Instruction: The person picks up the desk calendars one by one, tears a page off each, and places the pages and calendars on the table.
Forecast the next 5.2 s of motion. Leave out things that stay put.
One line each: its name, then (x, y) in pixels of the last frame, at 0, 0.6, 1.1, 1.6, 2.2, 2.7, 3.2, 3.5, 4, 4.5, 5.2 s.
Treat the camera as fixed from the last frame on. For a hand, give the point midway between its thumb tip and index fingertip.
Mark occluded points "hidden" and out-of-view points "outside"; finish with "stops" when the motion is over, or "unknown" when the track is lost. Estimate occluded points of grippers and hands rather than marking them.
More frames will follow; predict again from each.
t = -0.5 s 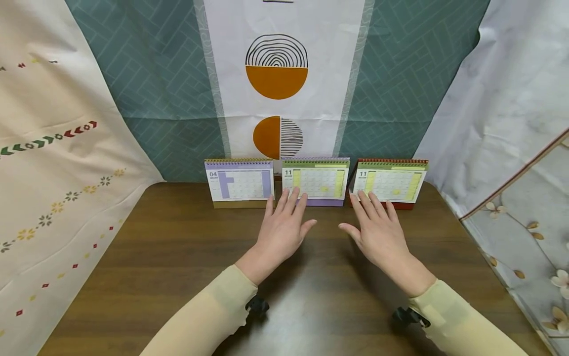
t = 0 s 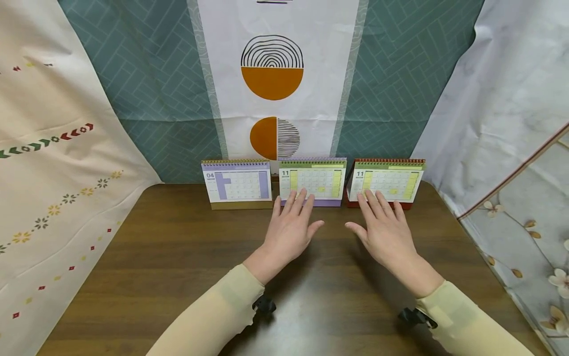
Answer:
right hand: (351, 211) (365, 209) (378, 208) (390, 208) (400, 204) (405, 199) (412, 193) (414, 191) (415, 189) (409, 188) (408, 199)

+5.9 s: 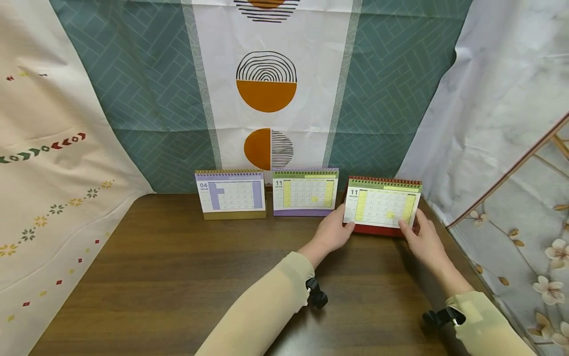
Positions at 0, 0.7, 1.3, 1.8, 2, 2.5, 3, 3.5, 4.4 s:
desk calendar with red base: (381, 206) (384, 215) (369, 215) (347, 215) (334, 214) (310, 210) (298, 205) (290, 198) (287, 194)
yellow-green November calendar page: (381, 205) (384, 213) (369, 213) (347, 213) (334, 212) (310, 207) (298, 202) (290, 195) (287, 191)
left hand: (348, 212) (347, 219) (330, 222) (309, 224) (297, 224) (276, 225) (264, 217) (260, 215) (256, 213)
right hand: (400, 214) (405, 225) (393, 225) (371, 225) (360, 224) (338, 218) (325, 213) (322, 207) (320, 203)

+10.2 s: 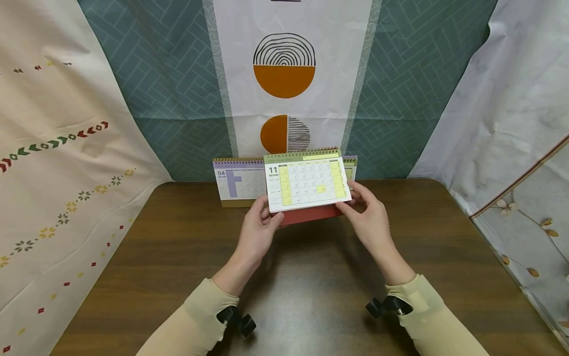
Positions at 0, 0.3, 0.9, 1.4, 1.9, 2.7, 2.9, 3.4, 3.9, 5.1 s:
desk calendar with red base: (307, 186) (307, 187) (308, 187) (306, 187) (306, 189) (307, 189) (306, 189) (307, 189) (309, 195) (311, 197)

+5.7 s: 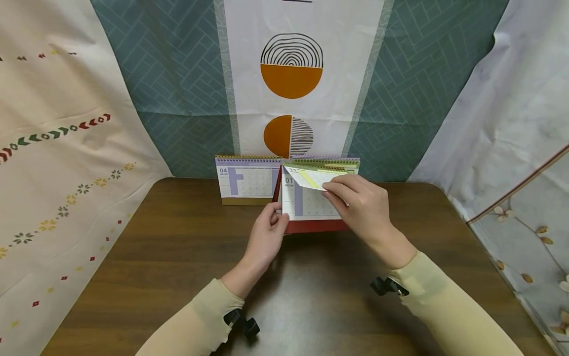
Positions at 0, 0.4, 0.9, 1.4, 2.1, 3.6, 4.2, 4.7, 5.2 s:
desk calendar with red base: (316, 199) (316, 200) (320, 202) (321, 198) (318, 195) (319, 197) (316, 195) (329, 197) (319, 192)
yellow-green November calendar page: (317, 178) (311, 177) (312, 178) (316, 175) (329, 183) (379, 156) (403, 145) (422, 148) (445, 165)
right hand: (321, 190) (305, 188) (311, 187) (319, 183) (338, 173) (403, 119) (440, 116) (458, 120) unknown

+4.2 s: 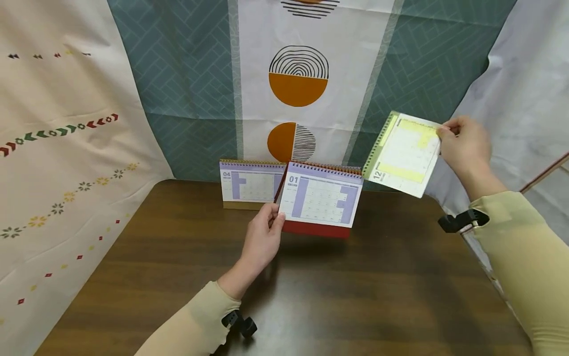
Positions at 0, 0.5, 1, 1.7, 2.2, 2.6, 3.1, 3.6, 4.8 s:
desk calendar with red base: (320, 200) (332, 202) (323, 197) stops
yellow-green November calendar page: (403, 154) (420, 158) (442, 175) (475, 199) (468, 215) (449, 218) (423, 231) (418, 238) (441, 253)
right hand: (438, 128) (455, 133) unknown

